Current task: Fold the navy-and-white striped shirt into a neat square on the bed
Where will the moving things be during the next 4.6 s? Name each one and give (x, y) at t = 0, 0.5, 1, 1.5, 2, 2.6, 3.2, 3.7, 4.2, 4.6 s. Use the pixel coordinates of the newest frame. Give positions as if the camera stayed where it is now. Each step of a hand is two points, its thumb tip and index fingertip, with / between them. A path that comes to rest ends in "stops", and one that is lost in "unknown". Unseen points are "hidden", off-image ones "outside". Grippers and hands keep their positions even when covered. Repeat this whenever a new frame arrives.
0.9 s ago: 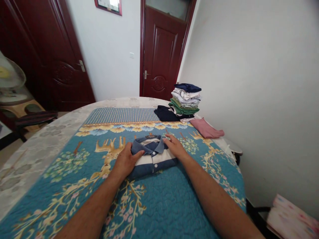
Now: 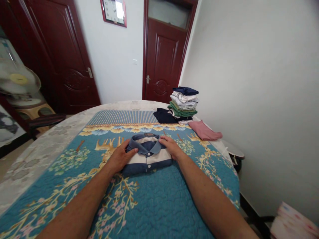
left hand: (138, 148)/(138, 141) (136, 148)/(135, 145) (131, 149)/(130, 145) (128, 146)/(128, 145) (143, 152)/(141, 141) (147, 157)/(143, 143) (145, 156)/(141, 143) (145, 160)/(134, 146) (140, 171)/(128, 155) (136, 170)/(129, 156)
right hand: (158, 140)/(157, 139) (159, 141)/(160, 142) (159, 140)/(159, 141) (157, 139)/(158, 138) (158, 139)/(156, 135) (150, 149)/(152, 138) (146, 150)/(151, 140) (149, 155)/(156, 143) (157, 161)/(162, 148) (161, 160)/(164, 148)

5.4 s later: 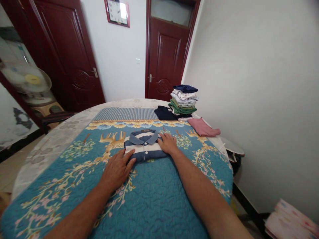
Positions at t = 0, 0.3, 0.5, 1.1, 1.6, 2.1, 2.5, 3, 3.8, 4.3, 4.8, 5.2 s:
navy-and-white striped polo shirt: (145, 146) (145, 146) (145, 146) (145, 146) (145, 146) (145, 146) (145, 146) (145, 146) (145, 146) (144, 147) (145, 147) (151, 129)
left hand: (133, 159)/(133, 150) (129, 155)/(127, 146) (132, 157)/(129, 146) (130, 154)/(127, 148) (130, 147)/(126, 137) (137, 148)/(129, 140) (132, 144)/(129, 139) (129, 141)/(128, 136) (139, 144)/(138, 135) (129, 139)/(128, 135) (138, 138)/(134, 138) (144, 113)/(142, 111)
right hand: (158, 139)/(160, 134) (161, 139)/(161, 136) (159, 141)/(159, 135) (158, 143)/(159, 134) (163, 137)/(160, 133) (153, 144)/(155, 136) (154, 142)/(157, 135) (156, 140)/(157, 135) (153, 142)/(153, 136) (164, 140)/(160, 140) (167, 138)/(162, 138) (165, 137)/(163, 131)

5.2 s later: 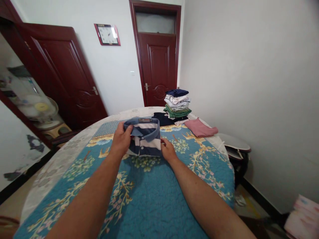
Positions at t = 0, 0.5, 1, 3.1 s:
navy-and-white striped polo shirt: (144, 139) (121, 154) (133, 157) (144, 159)
left hand: (133, 126)/(131, 124) (91, 154)/(92, 151) (120, 163)/(117, 160) (120, 168)/(124, 165)
right hand: (160, 144)/(158, 139) (154, 151)/(150, 149) (150, 154)/(149, 154) (168, 140)/(167, 139)

